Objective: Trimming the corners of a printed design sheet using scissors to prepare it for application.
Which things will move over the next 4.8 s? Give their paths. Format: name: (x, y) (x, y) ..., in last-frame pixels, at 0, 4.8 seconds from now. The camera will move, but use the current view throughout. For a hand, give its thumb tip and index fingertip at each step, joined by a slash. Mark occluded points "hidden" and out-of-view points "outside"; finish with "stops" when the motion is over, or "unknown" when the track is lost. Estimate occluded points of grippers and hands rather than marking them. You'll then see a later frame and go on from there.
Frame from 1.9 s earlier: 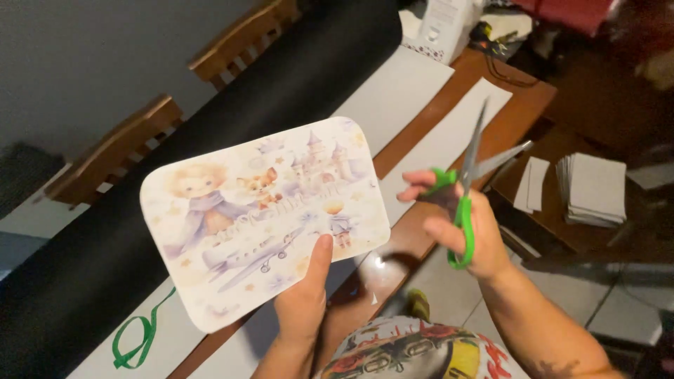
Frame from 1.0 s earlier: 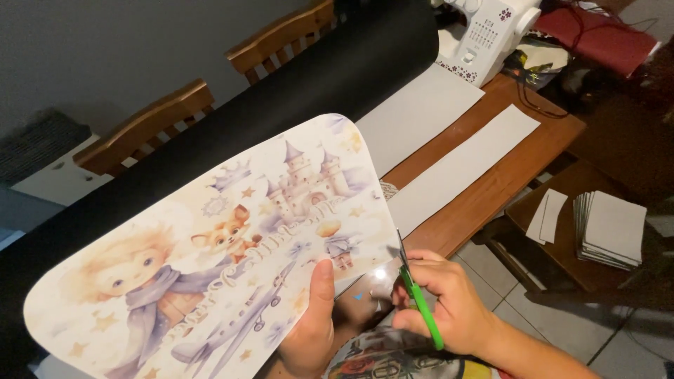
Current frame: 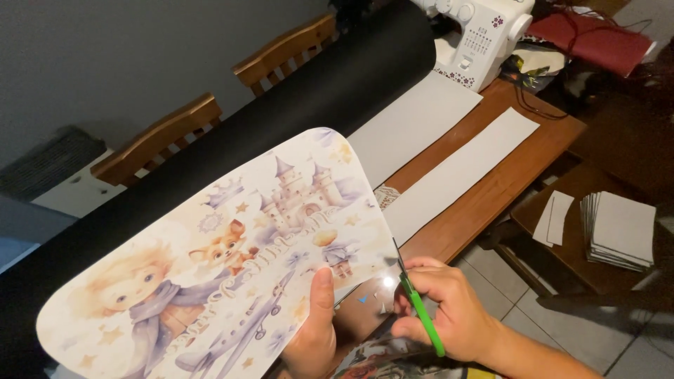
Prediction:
printed cartoon design sheet: (240, 263) (339, 195)
green-handled scissors: (406, 280) (534, 176)
left hand: (323, 276)/(266, 251) (263, 292)/(288, 250)
right hand: (398, 333)/(406, 312) (456, 209)/(463, 207)

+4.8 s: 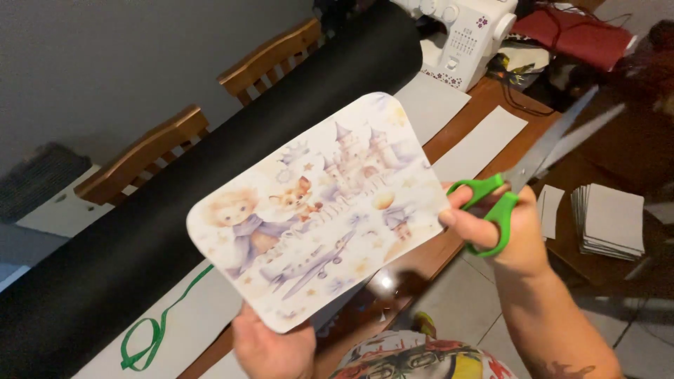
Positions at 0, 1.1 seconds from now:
printed cartoon design sheet: (321, 208) (174, 235)
green-handled scissors: (516, 181) (390, 302)
left hand: (248, 315)/(273, 267) (310, 293)/(248, 274)
right hand: (441, 217)/(448, 215) (389, 362)/(398, 337)

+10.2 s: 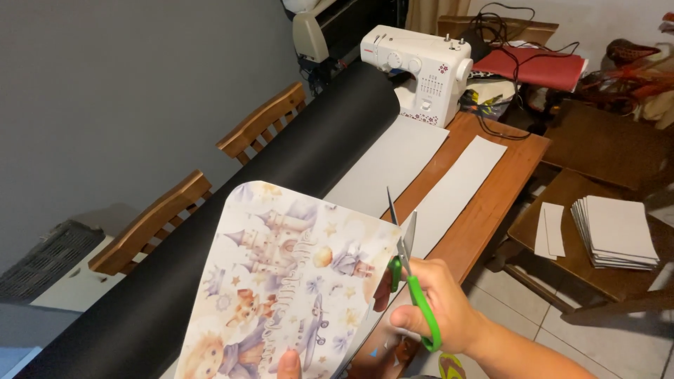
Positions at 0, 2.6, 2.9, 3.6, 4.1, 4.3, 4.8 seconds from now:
printed cartoon design sheet: hidden (297, 277) (332, 294) (369, 362) (371, 375) stops
green-handled scissors: (406, 263) (443, 247) (432, 244) (399, 290) (397, 311) (394, 309) (396, 304)
right hand: (394, 312)/(377, 295) (392, 292)/(451, 284) (390, 273)/(412, 276) (399, 313)/(420, 315) (390, 349)/(412, 339) (389, 349)/(414, 336) (396, 333)/(430, 323)

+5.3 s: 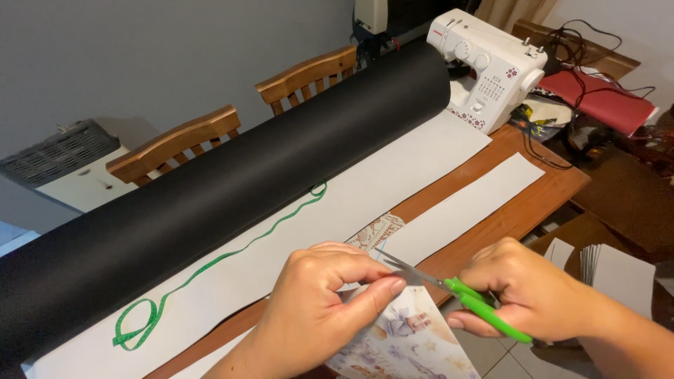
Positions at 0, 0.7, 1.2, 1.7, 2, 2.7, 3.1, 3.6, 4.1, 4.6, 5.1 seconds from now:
printed cartoon design sheet: (405, 345) (397, 352) (378, 361) (385, 371) (373, 376) (367, 345) (373, 284) (388, 250) (445, 191) (448, 178) (420, 181)
green-handled scissors: (447, 285) (458, 288) (466, 294) (471, 303) (472, 305) (473, 253) (495, 223) (535, 209) (596, 224) (598, 232) (566, 249)
left hand: (401, 281)/(397, 289) (409, 305)/(390, 311) (415, 328)/(359, 328) (412, 348)/(351, 336) (411, 354)/(354, 337) (402, 310)/(370, 311) (345, 259)/(329, 259) (334, 260)/(331, 273) (353, 243)/(348, 257) (346, 213)/(346, 214) (324, 200)/(321, 199)
right hand: (444, 322)/(490, 311) (465, 324)/(520, 306) (474, 327)/(529, 304) (489, 333)/(531, 304) (488, 330)/(535, 312) (464, 329)/(459, 307) (434, 261)/(447, 268) (461, 232)/(476, 245) (516, 214)/(544, 213) (514, 221)/(538, 225) (485, 240)/(497, 240)

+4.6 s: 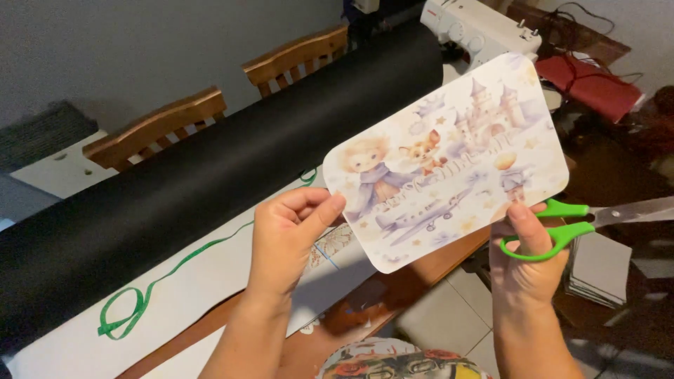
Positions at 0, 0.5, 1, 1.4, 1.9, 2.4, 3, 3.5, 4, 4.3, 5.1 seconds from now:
printed cartoon design sheet: (448, 163) (418, 166) (412, 182) (441, 178) (452, 186) (439, 202) (388, 227) (341, 187) (298, 202) (291, 208) (284, 216)
green-handled scissors: (595, 218) (562, 235) (568, 235) (578, 230) (581, 245) (527, 276) (500, 221) (497, 240) (441, 274) stops
left hand: (342, 200)/(343, 201) (319, 187)/(316, 185) (321, 190)/(318, 185) (354, 204)/(356, 200) (378, 236)/(378, 231) (363, 210)/(364, 209) (377, 201)/(378, 181) (382, 231)/(364, 200) (367, 241)/(337, 213) (364, 246)/(333, 216) (360, 250)/(322, 222)
right hand: (511, 207)/(536, 211) (481, 226)/(493, 226) (487, 228)/(500, 224) (503, 221)/(515, 217) (508, 232)/(518, 229) (471, 265)/(481, 261) (440, 228)/(459, 230) (427, 246)/(419, 252) (406, 300)/(412, 305) (411, 305)/(410, 296) (413, 308)/(409, 296)

